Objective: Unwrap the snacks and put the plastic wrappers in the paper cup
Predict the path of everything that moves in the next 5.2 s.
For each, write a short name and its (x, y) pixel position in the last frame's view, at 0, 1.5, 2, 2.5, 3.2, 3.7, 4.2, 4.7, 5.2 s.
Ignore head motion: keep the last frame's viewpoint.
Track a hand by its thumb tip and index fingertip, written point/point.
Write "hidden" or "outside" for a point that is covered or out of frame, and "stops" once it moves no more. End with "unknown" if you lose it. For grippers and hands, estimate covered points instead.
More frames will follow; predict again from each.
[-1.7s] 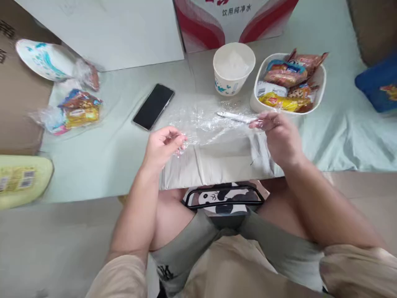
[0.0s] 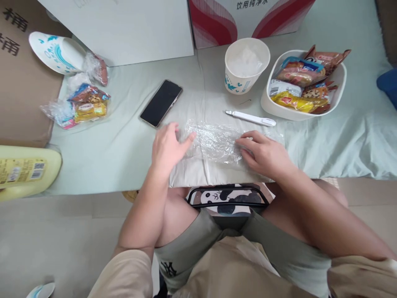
clear plastic wrap: (214, 142) (227, 140) (220, 135) (221, 142) (225, 133) (223, 134) (223, 132) (227, 132) (226, 141)
left hand: (194, 135)/(183, 130) (225, 138)/(222, 135) (205, 127)/(203, 126) (213, 143)/(210, 134) (217, 133)/(214, 123) (210, 128)/(204, 127) (211, 135)/(203, 120) (231, 145)/(224, 122) (225, 135)/(223, 130)
right hand: (243, 149)/(235, 144) (232, 135)/(235, 129) (236, 132)/(225, 132) (229, 143)/(231, 123) (231, 131)/(238, 134) (244, 128)/(240, 131) (234, 134)/(240, 119) (228, 144)/(234, 144) (231, 144)/(234, 143)

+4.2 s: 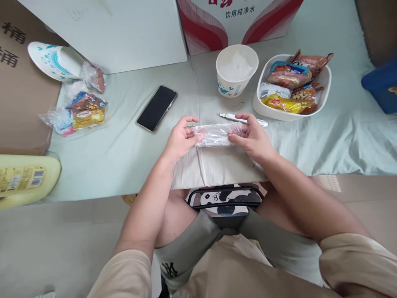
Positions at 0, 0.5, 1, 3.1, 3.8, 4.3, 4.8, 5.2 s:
clear plastic wrap: (217, 135) (220, 135) (220, 143) hidden hidden hidden hidden (238, 66)
yellow snack packet: (89, 119) (89, 119) (89, 119) (89, 119) (89, 119) (90, 125) (218, 114) (220, 130)
clear plastic wrap: (89, 121) (89, 121) (89, 121) (89, 121) (89, 121) (90, 128) (218, 114) (220, 132)
left hand: (205, 138)/(198, 124) (224, 147)/(218, 126) (218, 138)/(216, 133) (204, 135)/(203, 143) (194, 136)/(192, 140) (197, 139)/(192, 140) (192, 129)/(194, 129) (223, 141)/(210, 118)
right hand: (227, 136)/(233, 122) (221, 146)/(227, 146) (223, 147)/(228, 145) (225, 78)/(225, 77) (121, 114)/(110, 115) (100, 131)/(91, 128) (221, 123)/(226, 97) (225, 140)/(230, 117)

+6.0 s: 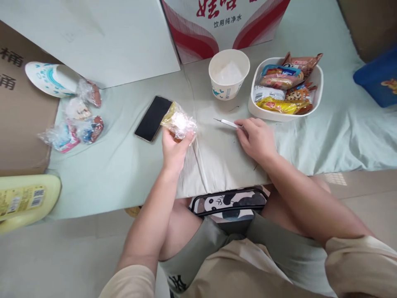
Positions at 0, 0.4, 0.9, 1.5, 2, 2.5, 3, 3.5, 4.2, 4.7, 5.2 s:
yellow snack packet: (179, 122) (200, 128) (170, 122) (202, 135) (208, 148) (210, 146) (208, 149) (209, 156) (209, 156) (207, 156) (219, 156)
clear plastic wrap: (181, 123) (201, 129) (172, 123) (203, 133) (204, 147) (208, 147) (209, 151) (211, 163) (205, 163) (197, 164) (204, 163)
white utility knife: (234, 125) (221, 132) (219, 144) (236, 135) stops
left hand: (193, 132)/(178, 121) (215, 141)/(196, 129) (187, 131)/(171, 119) (205, 148)/(187, 124) (193, 146)/(190, 134) (188, 146)/(187, 132) (192, 151)/(191, 151) (199, 175)/(201, 178) (190, 150)/(192, 153) (184, 141)/(185, 147) (198, 145)/(197, 152)
right hand: (237, 130)/(231, 128) (226, 140)/(221, 137) (224, 148)/(219, 145) (227, 143)/(222, 138) (222, 147)/(217, 139) (239, 139)/(235, 124) (235, 150)/(233, 153) (229, 165)/(229, 166) (216, 177)/(215, 175) (219, 169)/(217, 167) (219, 168)/(214, 145)

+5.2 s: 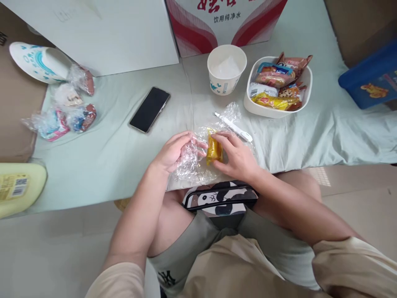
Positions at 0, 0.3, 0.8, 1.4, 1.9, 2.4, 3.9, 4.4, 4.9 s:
yellow snack packet: (215, 148) (226, 136) (300, 74) (272, 80) (269, 80) (273, 81) stops
clear plastic wrap: (200, 153) (196, 146) (204, 142) (204, 145) (204, 146) (195, 162) (211, 143) (211, 134) (206, 138)
left hand: (195, 135)/(193, 142) (177, 129)/(177, 131) (182, 129)/(181, 133) (184, 129)/(185, 134) (183, 130)/(183, 135) (190, 130)/(181, 142) (180, 135)/(188, 124) (175, 117)/(177, 127) (166, 115)/(170, 128)
right hand: (214, 159)/(209, 137) (237, 141)/(227, 134) (319, 71)/(306, 67) (283, 90)/(287, 77) (279, 91)/(273, 84) (217, 165)/(209, 129) (258, 110)/(255, 121) (255, 112)/(259, 95) (248, 113)/(253, 99)

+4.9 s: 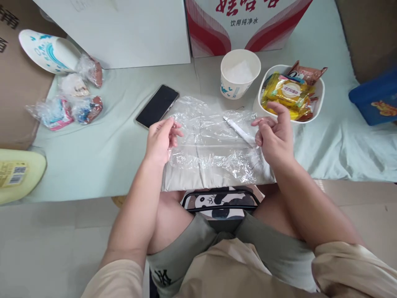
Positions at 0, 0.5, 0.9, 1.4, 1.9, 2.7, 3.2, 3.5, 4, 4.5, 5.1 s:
clear plastic wrap: (214, 141) (214, 134) (215, 134) (217, 135) (213, 140) (210, 140) (211, 137) (215, 136) (214, 144) (191, 168) (211, 166)
left hand: (176, 114)/(177, 127) (161, 110)/(164, 118) (171, 119)/(168, 110) (180, 137)/(173, 117) (167, 127)/(163, 130) (160, 111)/(159, 121) (172, 129)/(160, 110) (172, 127)/(164, 120) (165, 122)/(154, 123) (180, 132)/(168, 137) (200, 143)/(190, 148)
right hand: (259, 120)/(265, 106) (262, 119)/(269, 106) (254, 128)/(256, 111) (261, 125)/(263, 110) (266, 124)/(263, 128) (249, 131)/(258, 115) (249, 133)/(260, 109) (262, 123)/(269, 123) (266, 156)/(267, 159) (238, 161)/(234, 155) (228, 142)/(224, 145)

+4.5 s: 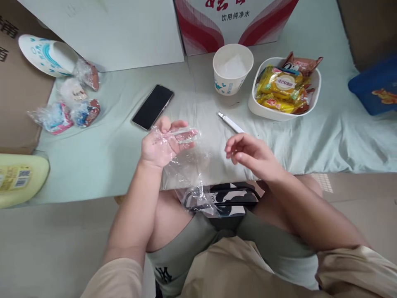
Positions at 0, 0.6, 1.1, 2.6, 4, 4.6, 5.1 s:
clear plastic wrap: (185, 166) (206, 162) (206, 169) (212, 138) (215, 141) (213, 138) (216, 137)
left hand: (170, 130)/(162, 136) (191, 140)/(184, 146) (199, 150)/(190, 155) (204, 134)/(205, 130) (208, 142)/(209, 136) (208, 138)/(203, 135) unknown
right hand: (230, 156)/(228, 151) (222, 138)/(219, 142) (209, 157)/(212, 146) (219, 140)/(215, 133) (230, 128)/(244, 98) (218, 138)/(215, 141) (220, 140)/(226, 141)

